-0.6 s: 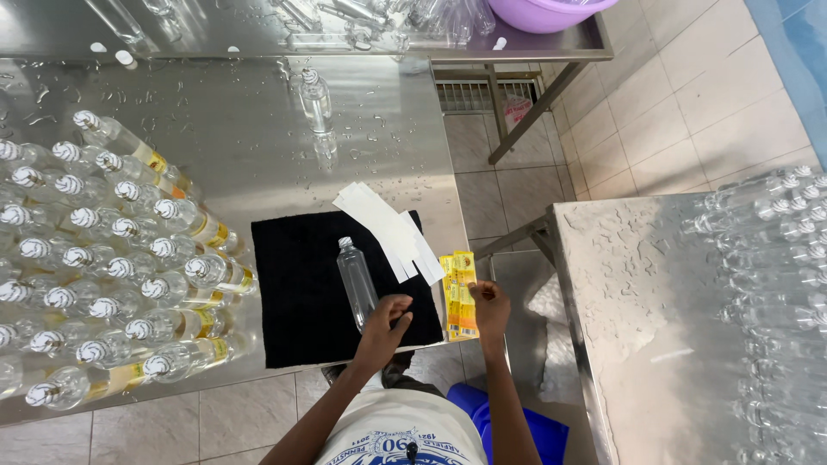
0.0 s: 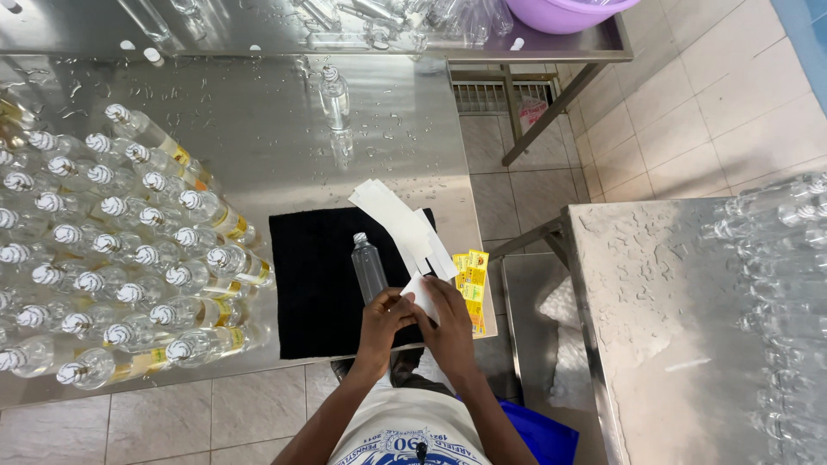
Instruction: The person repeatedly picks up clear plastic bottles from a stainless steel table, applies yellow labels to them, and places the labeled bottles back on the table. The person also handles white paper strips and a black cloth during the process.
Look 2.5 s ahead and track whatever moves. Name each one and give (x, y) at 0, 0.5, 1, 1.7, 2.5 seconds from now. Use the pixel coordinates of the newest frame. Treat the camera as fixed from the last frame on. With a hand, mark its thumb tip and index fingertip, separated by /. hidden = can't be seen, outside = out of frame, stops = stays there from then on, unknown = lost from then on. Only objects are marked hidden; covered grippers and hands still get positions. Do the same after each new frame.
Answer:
yellow label with white backing: (420, 297) (408, 309) (410, 307) (396, 319) (430, 258)
left hand: (411, 293)/(417, 298) (395, 303)/(400, 296) (381, 298)/(383, 287) (383, 290)/(372, 272) (368, 229)/(372, 228)
right hand: (415, 303)/(423, 282) (398, 315)/(405, 294) (440, 296)/(441, 303) (418, 294)/(413, 290) (498, 282)/(494, 278)

